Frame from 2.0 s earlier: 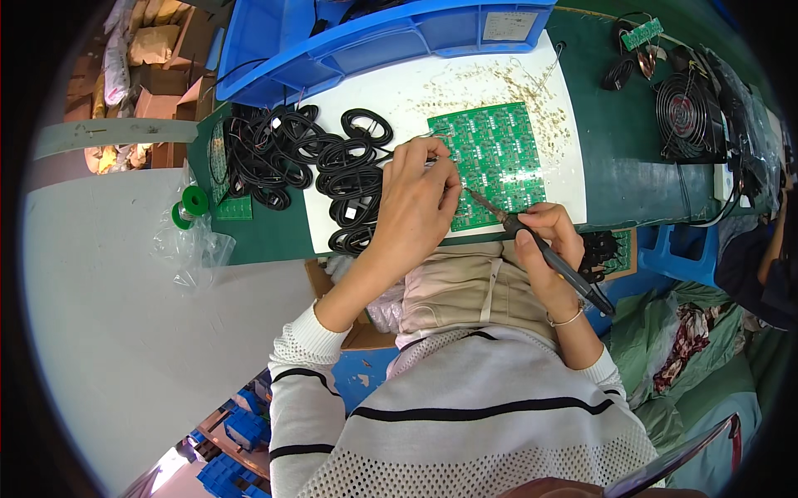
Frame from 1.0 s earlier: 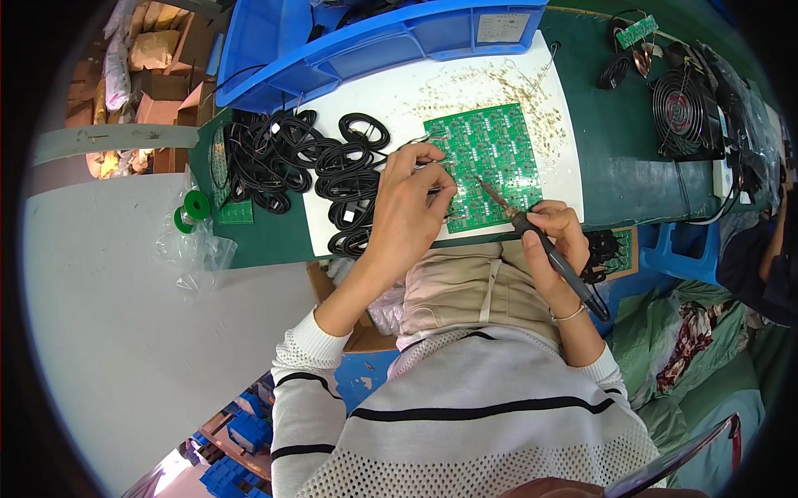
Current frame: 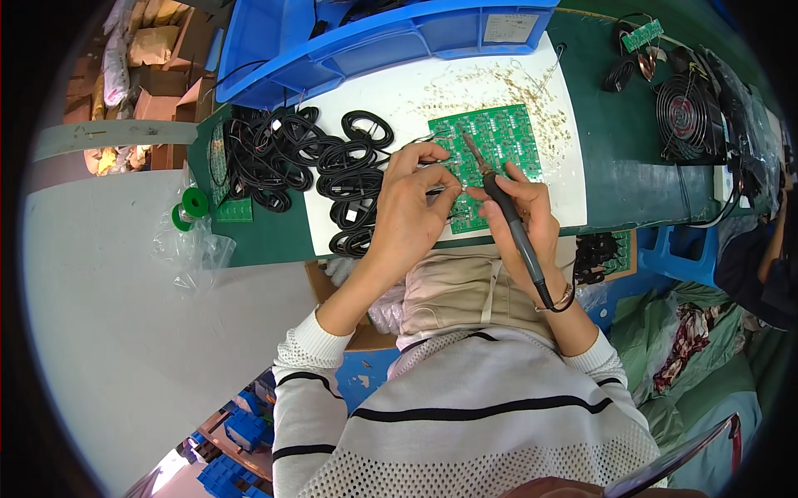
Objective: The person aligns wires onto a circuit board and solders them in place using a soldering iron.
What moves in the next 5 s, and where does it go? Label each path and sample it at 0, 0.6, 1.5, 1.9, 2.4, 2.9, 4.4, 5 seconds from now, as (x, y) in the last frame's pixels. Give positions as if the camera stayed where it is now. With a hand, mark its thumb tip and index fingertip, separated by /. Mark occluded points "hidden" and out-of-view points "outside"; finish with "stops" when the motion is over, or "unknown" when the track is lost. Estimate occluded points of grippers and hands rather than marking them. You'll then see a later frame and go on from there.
soldering iron: (510, 214) (510, 212) (540, 232) (542, 242) (540, 242) (544, 246) (539, 236) (538, 235)
right hand: (484, 205)/(496, 184) (484, 202)/(496, 180) (520, 220)/(527, 201) (521, 231)/(525, 218) (518, 233)/(521, 219) (525, 234)/(531, 221) (521, 228)/(528, 212) (521, 227)/(526, 211)

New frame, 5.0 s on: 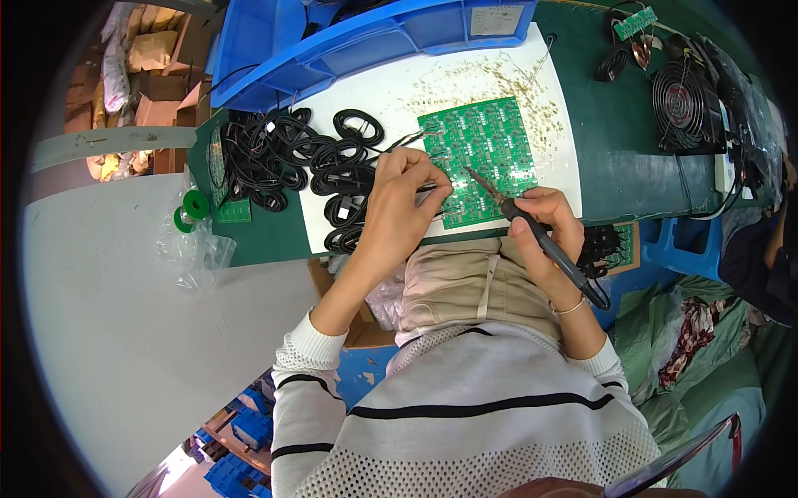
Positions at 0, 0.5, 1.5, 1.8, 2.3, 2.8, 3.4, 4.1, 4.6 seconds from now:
soldering iron: (532, 229) (536, 235) (531, 238) (529, 240) (556, 230) (550, 224) (544, 217) stops
coiled black USB cable: hidden hidden hidden hidden hidden hidden hidden (254, 145) (231, 152)
left hand: (442, 192)/(439, 185) (442, 185)/(437, 181) (439, 177)/(436, 175) (442, 178)/(438, 175) (440, 177)/(436, 173) (340, 165)/(344, 160) (294, 167)/(288, 169) (242, 149)/(249, 153) (200, 145)/(206, 143)
right hand: (515, 221)/(520, 205) (515, 224)/(520, 208) (510, 230)/(512, 212) (510, 232)/(512, 214) (538, 220)/(544, 206) (530, 213)/(535, 199) (528, 205)/(533, 194) (530, 204)/(534, 194) (532, 200)/(533, 192)

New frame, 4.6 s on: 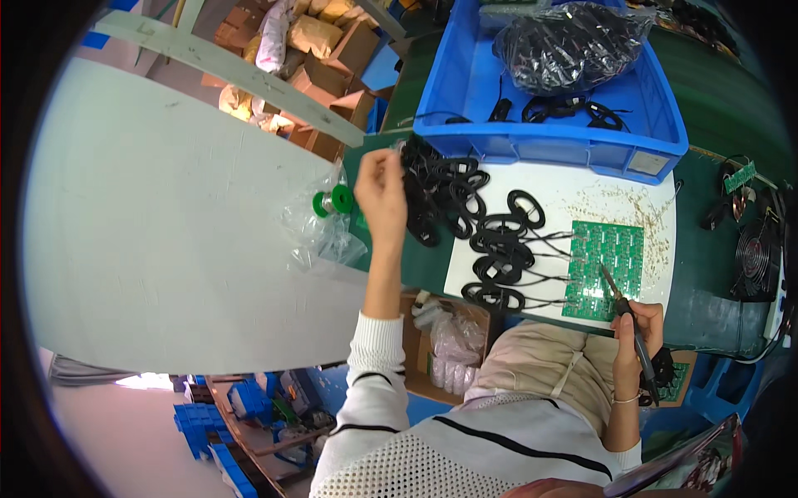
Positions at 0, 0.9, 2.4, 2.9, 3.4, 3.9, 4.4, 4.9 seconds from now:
soldering iron: (632, 327) (622, 314) (637, 362) (637, 368) (637, 365) (635, 369) (635, 375) (628, 368)
coiled black USB cable: (418, 174) hidden hidden hidden hidden (489, 304) (497, 306) (497, 312)
left hand: (394, 154)/(398, 154) (584, 292)/(584, 293) (577, 304)/(578, 299) (569, 293)/(567, 287) (571, 299)/(570, 294) (561, 301)/(560, 296) (579, 307)/(578, 301) (581, 305)/(579, 300)
right hand: (628, 313)/(630, 306) (605, 304)/(612, 293) (628, 353)/(637, 343) (628, 357)/(634, 348) (627, 354)/(635, 345) (627, 359)/(633, 350) (626, 363)/(633, 354) (619, 359)/(627, 349)

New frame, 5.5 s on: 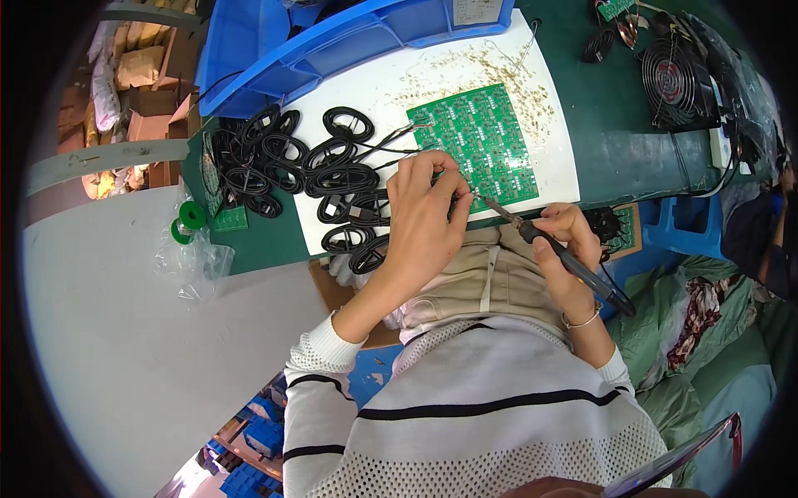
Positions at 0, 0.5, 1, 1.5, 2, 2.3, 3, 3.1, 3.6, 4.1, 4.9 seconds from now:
soldering iron: (552, 248) (561, 247) (568, 229) (585, 141) (580, 136) (583, 141) (531, 208) (529, 207) (566, 244) (554, 250) (561, 252)
right hand: (536, 241)/(540, 226) (544, 241)/(549, 226) (555, 220)/(559, 207) (566, 123)/(571, 117) (563, 114)/(566, 109) (566, 122)/(570, 116) (512, 207)/(521, 181) (511, 206)/(520, 180) (552, 235)/(558, 224) (539, 244)/(545, 232) (543, 245)/(549, 233)

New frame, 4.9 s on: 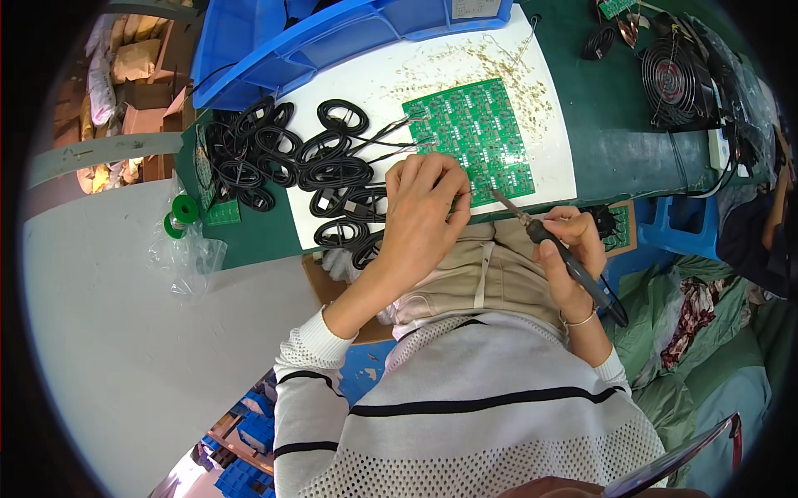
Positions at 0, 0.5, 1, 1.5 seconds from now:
soldering iron: (557, 250) (537, 216) (522, 204) (522, 204)
right hand: (538, 243)/(545, 231) (521, 214)/(532, 191) (504, 201)/(512, 176) (504, 201)/(514, 177)

